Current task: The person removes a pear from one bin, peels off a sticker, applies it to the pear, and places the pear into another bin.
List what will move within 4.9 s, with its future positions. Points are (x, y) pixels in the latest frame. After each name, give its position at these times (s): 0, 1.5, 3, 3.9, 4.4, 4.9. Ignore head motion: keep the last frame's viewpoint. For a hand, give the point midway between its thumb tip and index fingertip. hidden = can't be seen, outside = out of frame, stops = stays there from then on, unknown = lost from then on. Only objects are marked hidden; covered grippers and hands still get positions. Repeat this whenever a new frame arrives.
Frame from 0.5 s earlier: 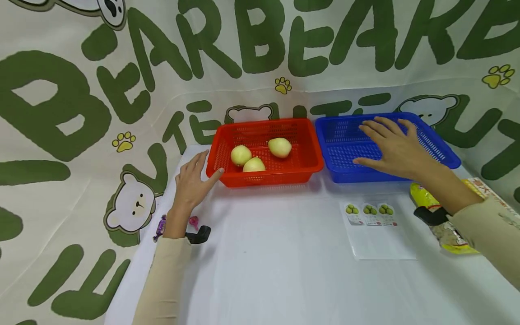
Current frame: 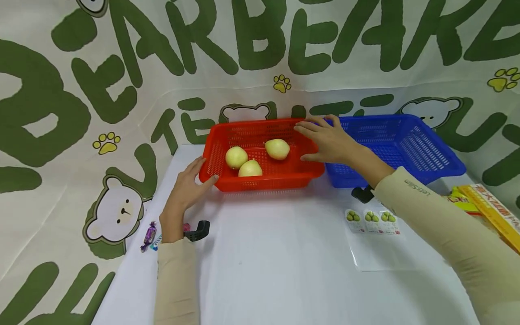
pale yellow pear: (277, 149) (274, 149) (292, 199) (288, 229) (295, 234) (295, 234)
left hand: (204, 167) (204, 168) (205, 166) (204, 167) (223, 166) (358, 239)
right hand: (295, 144) (273, 150) (293, 202) (291, 230) (307, 230) (360, 225)

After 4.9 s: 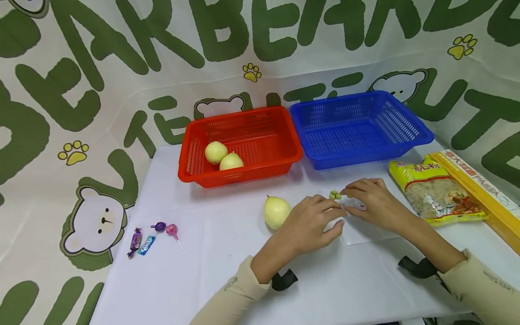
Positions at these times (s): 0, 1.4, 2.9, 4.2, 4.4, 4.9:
white sticker with pear picture: (337, 199) (314, 182) (264, 214) (280, 206) (281, 206) (283, 212)
left hand: (337, 217) (314, 192) (253, 221) (273, 207) stops
right hand: (339, 204) (329, 190) (268, 215) (277, 206) stops

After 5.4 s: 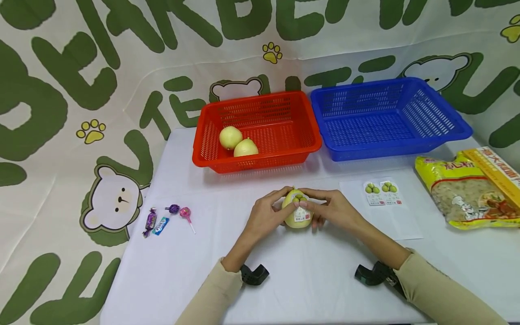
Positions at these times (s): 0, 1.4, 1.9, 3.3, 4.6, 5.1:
pale yellow pear: (297, 210) (295, 232) (292, 212) (311, 174) (340, 123) (333, 123)
white sticker with pear picture: (301, 210) (298, 228) (295, 204) (310, 164) (344, 120) (333, 117)
left hand: (292, 196) (293, 226) (290, 216) (307, 170) (339, 122) (292, 98)
right hand: (296, 198) (310, 198) (312, 211) (460, 129) (452, 133) (456, 131)

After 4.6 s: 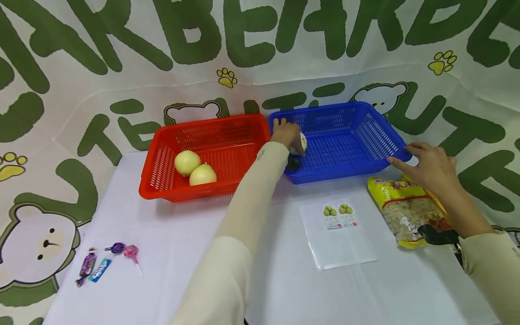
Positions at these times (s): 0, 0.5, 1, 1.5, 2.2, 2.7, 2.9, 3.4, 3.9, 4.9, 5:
pale yellow pear: (203, 177) (203, 177) (203, 177) (203, 177) (197, 175) (189, 174) (190, 174) (189, 174) (192, 172) (245, 234) (246, 233)
white sticker with pear picture: (303, 140) (293, 136) stops
left hand: (298, 143) (244, 123) (141, 172) (138, 177) (139, 178) (138, 178) (139, 178) (139, 178) (139, 178) (137, 175) (138, 172)
right hand: (396, 153) (399, 152) (391, 151) (245, 156) (194, 174) (197, 166) (192, 172) (190, 170) (187, 173) (240, 235) (243, 235)

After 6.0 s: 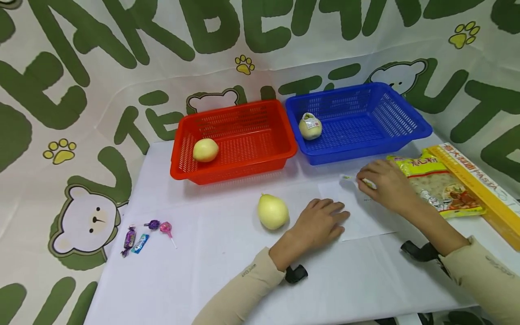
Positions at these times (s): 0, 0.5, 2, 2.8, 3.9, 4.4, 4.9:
pale yellow pear: (273, 212) (273, 212) (273, 211) (274, 212) (274, 211) (275, 211) (283, 206)
white sticker with pear picture: (357, 181) (316, 179) (275, 202) (275, 206) (275, 205) (276, 205) (284, 198)
left hand: (344, 223) (314, 191) (264, 197) (269, 205) (270, 206) (269, 211) (278, 205)
right hand: (355, 183) (325, 192) (275, 199) (274, 208) (278, 194) (342, 159) (421, 126)

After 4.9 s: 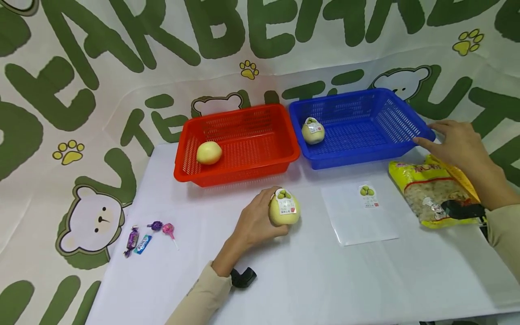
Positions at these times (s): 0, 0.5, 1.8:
pale yellow pear: (284, 209) (314, 132) (340, 131)
white sticker with pear picture: (285, 201) (311, 121) (342, 124)
left hand: (280, 208) (308, 130) (335, 120)

